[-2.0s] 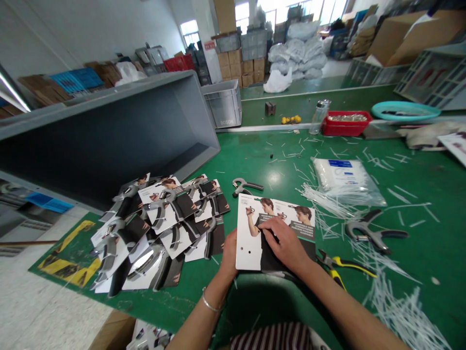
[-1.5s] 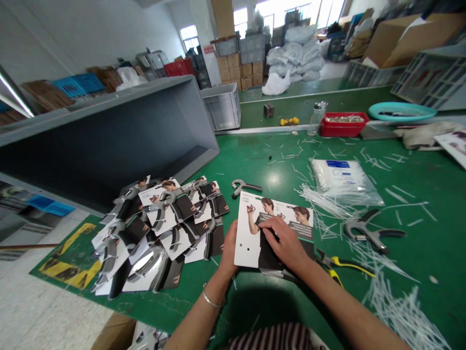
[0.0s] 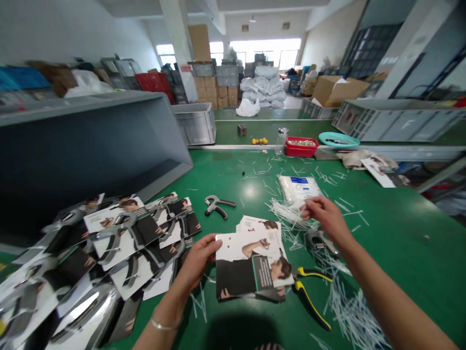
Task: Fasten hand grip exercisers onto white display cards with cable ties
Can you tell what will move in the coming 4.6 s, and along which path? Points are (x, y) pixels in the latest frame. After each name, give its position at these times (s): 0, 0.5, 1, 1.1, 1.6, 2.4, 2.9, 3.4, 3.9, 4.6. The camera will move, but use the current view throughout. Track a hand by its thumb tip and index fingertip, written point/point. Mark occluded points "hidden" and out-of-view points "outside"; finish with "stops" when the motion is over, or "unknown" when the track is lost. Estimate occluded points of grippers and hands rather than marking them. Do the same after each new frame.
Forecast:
white printed display card: (250, 265) (247, 265) (249, 262) (252, 264) (253, 264) (250, 271) (252, 248) (254, 252) (254, 261) (257, 263)
grey and black hand grip exerciser: (216, 205) (216, 205) (216, 205) (216, 205) (216, 205) (216, 205) (216, 205) (214, 199) (247, 231) (260, 249)
white cable tie: (301, 208) (250, 231) (236, 233) (241, 231) (240, 234) (235, 246) (239, 265) (245, 269) (244, 269) (256, 247)
left hand: (225, 242)/(227, 239) (228, 237)/(232, 233) (229, 235)/(235, 233) (228, 237)/(234, 239) (226, 273)/(234, 273) (223, 242)/(229, 237) (232, 258)/(230, 255) (234, 270)/(233, 257) (235, 230)/(236, 215) (258, 237)/(261, 237)
right hand: (306, 201)/(304, 204) (264, 231)/(261, 226) (245, 235)/(243, 236) (246, 232)/(245, 234) (245, 234)/(243, 235) (237, 253)/(238, 247) (252, 201)/(248, 202) (225, 196)/(226, 194) (260, 234)/(265, 236) (259, 255)/(258, 255)

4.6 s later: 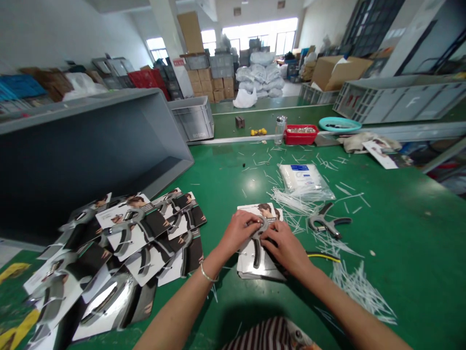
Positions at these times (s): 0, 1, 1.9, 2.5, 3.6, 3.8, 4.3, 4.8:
left hand: (260, 224)/(263, 224) (259, 227)/(264, 226) (258, 228)/(262, 228) (258, 228)/(262, 228) (269, 258)/(271, 259) (262, 264)/(251, 246) (240, 256)/(244, 255) (253, 254)/(255, 254)
right hand: (262, 241)/(261, 241) (262, 236)/(263, 241) (261, 238)/(262, 243) (261, 238)/(262, 242) (262, 230)/(257, 220) (266, 234)/(262, 231) (260, 257)/(256, 261) (266, 257)/(264, 259)

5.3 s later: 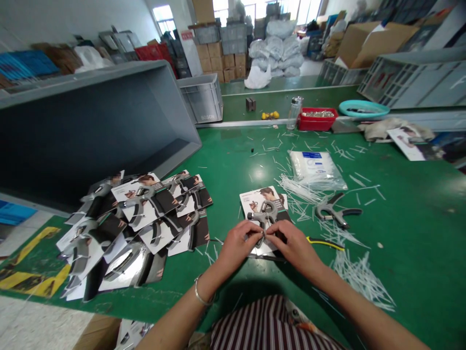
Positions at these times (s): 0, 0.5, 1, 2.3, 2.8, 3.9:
white printed display card: (265, 227) (265, 227) (266, 227) (250, 227) (258, 216) (255, 216)
grey and black hand grip exerciser: (265, 219) (265, 219) (267, 220) (249, 219) (260, 212) (254, 213)
white cable tie: hidden hidden hidden (247, 218) (256, 213) (253, 215)
yellow-handled cutting pliers: (317, 242) (317, 242) (317, 242) (310, 246) (322, 239) (276, 232)
left hand: (262, 235)/(264, 236) (261, 235)/(263, 236) (261, 234)/(261, 239) (239, 217)/(240, 214) (253, 218)/(251, 212) (248, 219)/(247, 216)
right hand: (268, 236)/(267, 235) (269, 237)/(271, 240) (266, 238)/(266, 237) (313, 251)/(313, 244) (327, 241)/(302, 233) (289, 237)/(279, 228)

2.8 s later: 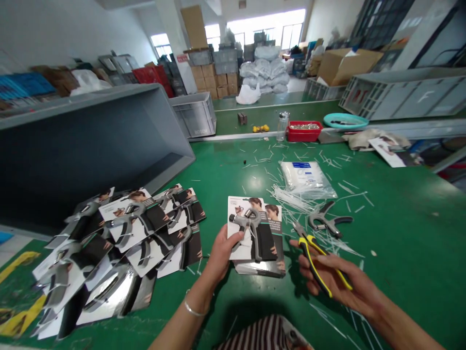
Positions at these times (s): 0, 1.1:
yellow-handled cutting pliers: (312, 252) (266, 246)
right hand: (318, 253)/(294, 246) (281, 251)/(271, 241)

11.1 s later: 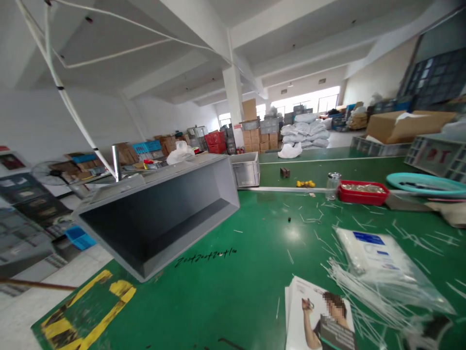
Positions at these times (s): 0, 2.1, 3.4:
grey plastic crate of teal hand grips: (245, 170) (245, 170) (238, 184)

